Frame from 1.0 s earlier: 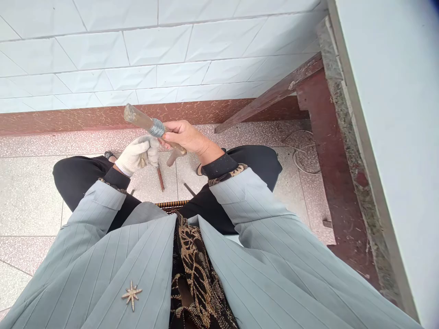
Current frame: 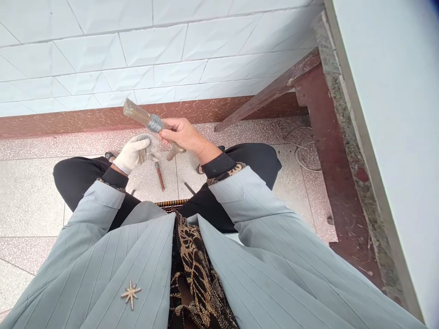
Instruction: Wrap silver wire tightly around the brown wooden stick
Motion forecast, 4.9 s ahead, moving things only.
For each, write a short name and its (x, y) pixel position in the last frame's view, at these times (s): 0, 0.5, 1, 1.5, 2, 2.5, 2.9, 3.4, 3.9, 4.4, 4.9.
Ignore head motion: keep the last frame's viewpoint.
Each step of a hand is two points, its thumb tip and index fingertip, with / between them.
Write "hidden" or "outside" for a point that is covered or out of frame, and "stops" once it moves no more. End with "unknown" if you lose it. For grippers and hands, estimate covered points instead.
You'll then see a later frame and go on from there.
brown wooden stick: (162, 129) (161, 128) (163, 131) (174, 152) (175, 165) (181, 126) (174, 167) (178, 127) (172, 159) (183, 119) (176, 158)
coil of silver wire: (146, 143) (146, 139) (148, 140) (165, 159) (164, 158) (161, 150) (152, 156) (157, 159) (151, 153) (157, 157) (145, 143)
left hand: (153, 139)/(151, 143) (156, 136)/(152, 140) (148, 141)/(150, 141) (163, 161)/(164, 162) (164, 160)/(165, 161) (163, 152)/(165, 155) (155, 157)/(156, 159) (166, 162)/(160, 168) (157, 152)/(154, 157) (163, 159)/(160, 165) (152, 140)/(149, 148)
right hand: (151, 131)/(159, 134) (151, 131)/(160, 134) (156, 131)/(160, 135) (173, 159)/(177, 161) (177, 171)/(179, 170) (175, 130)/(178, 135) (175, 169)/(179, 170) (172, 129)/(172, 133) (173, 165)/(175, 166) (177, 116)/(177, 123) (176, 164)/(180, 163)

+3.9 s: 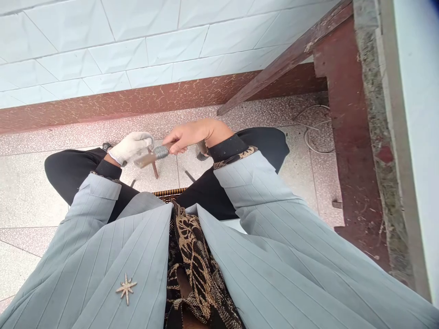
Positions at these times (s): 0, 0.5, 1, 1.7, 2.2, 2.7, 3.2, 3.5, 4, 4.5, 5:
brown wooden stick: (170, 147) (181, 102) (174, 146) (173, 118) (175, 153) (177, 106) (175, 147) (177, 114) (175, 134) (182, 104) (173, 128)
coil of silver wire: (147, 142) (154, 146) (140, 131) (157, 148) (156, 146) (154, 143) (146, 136) (143, 131) (152, 142) stops
left hand: (154, 140)/(151, 146) (161, 148)/(158, 154) (147, 128)/(145, 137) (160, 149)/(161, 155) unknown
right hand: (171, 153)/(174, 154) (174, 99)/(174, 107) (174, 152)/(179, 151) (169, 124)/(173, 125) (178, 156)/(182, 156) (172, 107)/(177, 112) (177, 151)/(182, 151) (169, 123)/(176, 126) (175, 140)/(179, 140) (172, 110)/(180, 116) (172, 134)/(175, 135)

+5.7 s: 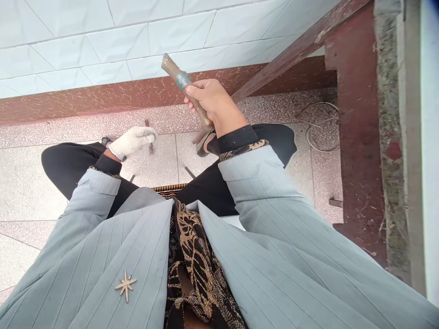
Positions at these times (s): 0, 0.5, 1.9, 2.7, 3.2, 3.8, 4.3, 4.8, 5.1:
brown wooden stick: (189, 90) (177, 129) (183, 96) (174, 147) (179, 100) (174, 143) (181, 105) (178, 133) (181, 101)
coil of silver wire: (150, 136) (145, 129) (148, 127) (148, 130) (152, 133) (150, 134) (155, 138) (145, 128) (152, 138)
left hand: (155, 139)/(154, 144) (148, 129)/(148, 137) (151, 129)/(152, 134) (151, 134)/(152, 138) (156, 135)/(153, 140) (154, 135)/(152, 141) (159, 141)/(158, 147) (148, 133)/(149, 136) (157, 141)/(155, 147)
right hand: (177, 86)/(187, 95) (176, 136)/(179, 136) (173, 98)/(182, 106) (175, 152)/(181, 151) (166, 105)/(176, 110) (173, 152)/(180, 147) (173, 113)/(180, 115) (173, 143)/(178, 142) (173, 105)/(181, 110)

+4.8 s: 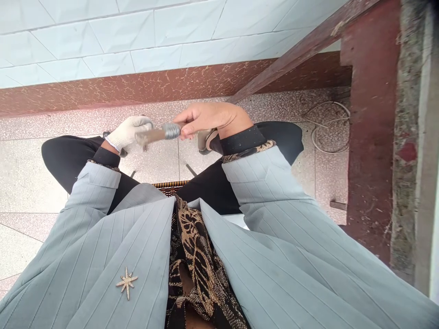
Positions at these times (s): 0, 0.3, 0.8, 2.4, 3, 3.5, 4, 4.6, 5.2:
brown wooden stick: (181, 129) (186, 95) (184, 122) (175, 119) (173, 137) (181, 111) (174, 125) (183, 106) (173, 130)
coil of silver wire: (147, 123) (154, 134) hidden (149, 139) (151, 138) (152, 140) (155, 135) (151, 138) (148, 128)
left hand: (150, 128)/(151, 132) (160, 137)/(157, 142) (156, 133)/(155, 136) (152, 139)/(154, 144) (152, 141)/(154, 140) (155, 141)/(156, 144) (156, 138)/(157, 138) (156, 137)/(157, 142) (150, 130)/(152, 130)
right hand: (176, 138)/(181, 138) (176, 99)/(185, 104) (175, 133)/(180, 134) (166, 124)/(173, 129) (174, 142)/(172, 139) (175, 118)/(176, 120) (173, 131)/(173, 127) (177, 113)/(176, 112) (173, 137)/(170, 136)

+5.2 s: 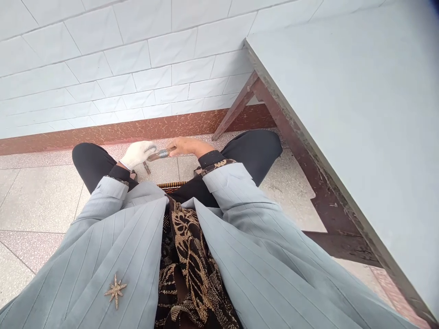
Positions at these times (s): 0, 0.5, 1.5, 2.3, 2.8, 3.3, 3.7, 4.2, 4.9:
brown wooden stick: (170, 151) (176, 116) (180, 165) (197, 141) (196, 140) (200, 135) (194, 148) (206, 123) (200, 142)
coil of silver wire: (152, 149) (160, 148) (163, 134) (173, 147) (176, 157) (180, 165) (175, 131) (188, 165) (177, 137)
left hand: (153, 150)/(155, 151) (161, 150)/(164, 153) (163, 142)/(167, 146) (170, 151)/(169, 154) (173, 144)/(175, 148) (175, 168)/(173, 170) (165, 134)/(168, 138) (187, 164)/(187, 171) (173, 141)/(170, 145)
right hand: (170, 156)/(169, 156) (170, 125)/(173, 124) (182, 169)/(168, 164) (198, 148)/(199, 142) (193, 146)/(191, 134) (199, 143)/(199, 132) (193, 152)/(192, 146) (201, 132)/(201, 119) (200, 147)/(201, 142)

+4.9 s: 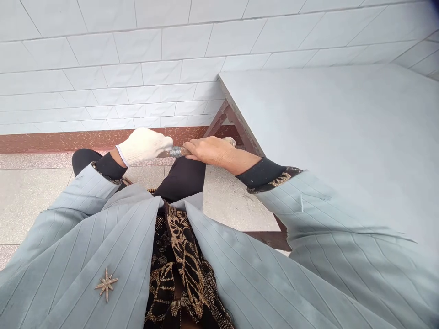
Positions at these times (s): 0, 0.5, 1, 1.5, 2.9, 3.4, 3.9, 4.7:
brown wooden stick: (188, 151) (186, 143) (192, 141) (185, 162) (184, 158) (192, 139) (190, 160) (196, 134)
coil of silver wire: (169, 144) (175, 157) (181, 170) (163, 143) (168, 145) (178, 171) (171, 156) (177, 171)
left hand: (165, 147)/(162, 151) (168, 146)/(168, 149) (180, 171)/(180, 179) (168, 144)/(164, 151) (167, 150)/(168, 151) (177, 173)/(175, 179) (169, 159)/(165, 161) (175, 173)/(174, 176)
right hand: (187, 155)/(188, 150) (182, 148)/(180, 140) (191, 148)/(193, 141) (185, 167)/(185, 164) (181, 165)/(178, 163) (189, 145)/(186, 138) (193, 166)/(192, 163) (189, 141)/(189, 136)

